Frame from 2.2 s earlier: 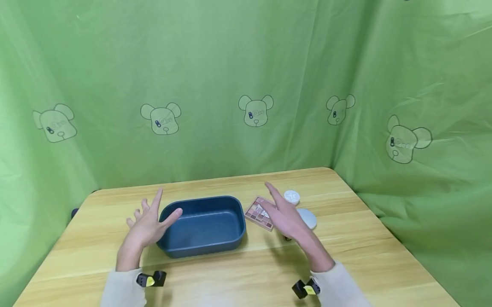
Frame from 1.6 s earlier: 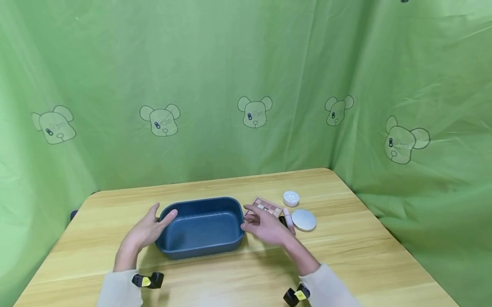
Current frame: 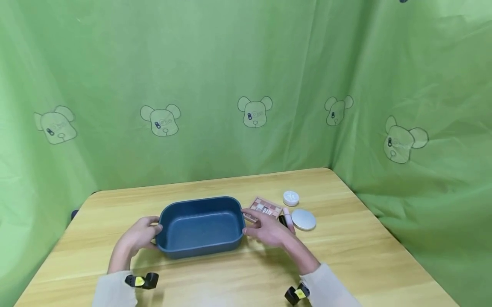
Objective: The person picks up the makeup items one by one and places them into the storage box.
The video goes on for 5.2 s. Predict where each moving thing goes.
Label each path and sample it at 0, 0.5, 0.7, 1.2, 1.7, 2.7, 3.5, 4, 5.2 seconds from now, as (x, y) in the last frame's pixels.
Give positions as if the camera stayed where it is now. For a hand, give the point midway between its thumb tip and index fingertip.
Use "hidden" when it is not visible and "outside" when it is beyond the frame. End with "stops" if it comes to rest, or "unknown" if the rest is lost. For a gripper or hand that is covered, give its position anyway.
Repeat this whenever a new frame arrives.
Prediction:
small white round jar: (291, 198) (291, 198) (291, 198) (290, 197) (288, 196) (290, 198) (290, 198) (290, 195) (267, 189)
right hand: (254, 219) (256, 217) (267, 207) (298, 186) (297, 192) (302, 198) (301, 199) (300, 195) (276, 187)

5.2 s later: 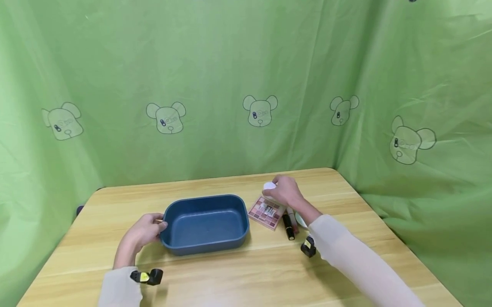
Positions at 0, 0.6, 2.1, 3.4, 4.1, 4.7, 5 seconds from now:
small white round jar: (271, 188) (254, 186) (204, 208) (186, 227) (187, 225) stops
right hand: (280, 187) (263, 186) (218, 208) (198, 223) (198, 225) (202, 217) (211, 209)

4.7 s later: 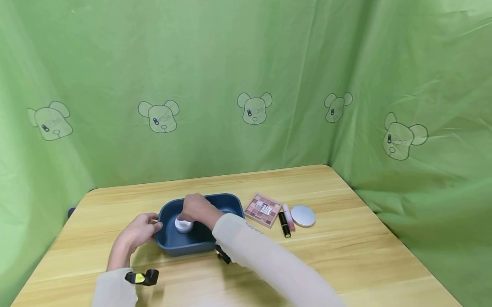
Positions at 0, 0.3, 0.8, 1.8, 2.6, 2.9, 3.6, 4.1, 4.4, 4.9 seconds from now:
right hand: (198, 216) (207, 208) (224, 188) (266, 186) (295, 190) (301, 197) (309, 207) (311, 215) stops

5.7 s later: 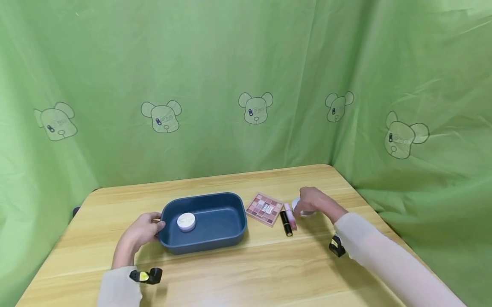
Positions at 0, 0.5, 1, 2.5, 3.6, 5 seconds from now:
round silver compact: (304, 206) (289, 196) (273, 192) (219, 207) (201, 231) hidden
right hand: (310, 207) (296, 197) (280, 191) (229, 207) (208, 230) unknown

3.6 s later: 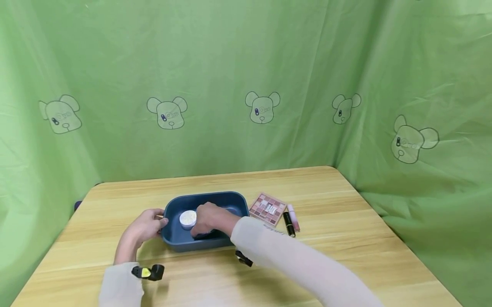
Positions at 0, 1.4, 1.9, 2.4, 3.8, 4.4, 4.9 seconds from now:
round silver compact: (204, 230) hidden (192, 235) hidden (192, 234) stops

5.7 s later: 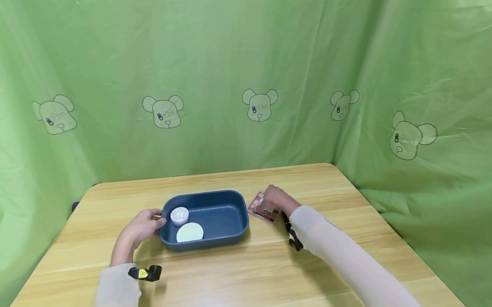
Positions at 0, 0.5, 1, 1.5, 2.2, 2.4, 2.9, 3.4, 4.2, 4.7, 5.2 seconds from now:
pink eyeshadow palette: (265, 207) (265, 207) (266, 207) (265, 208) (266, 208) (266, 208) (265, 205) (266, 191) (237, 190) (222, 203) (221, 212)
right hand: (276, 199) (275, 208) (274, 205) (273, 207) (273, 207) (273, 208) (273, 203) (276, 191) (248, 191) (233, 202) (231, 212)

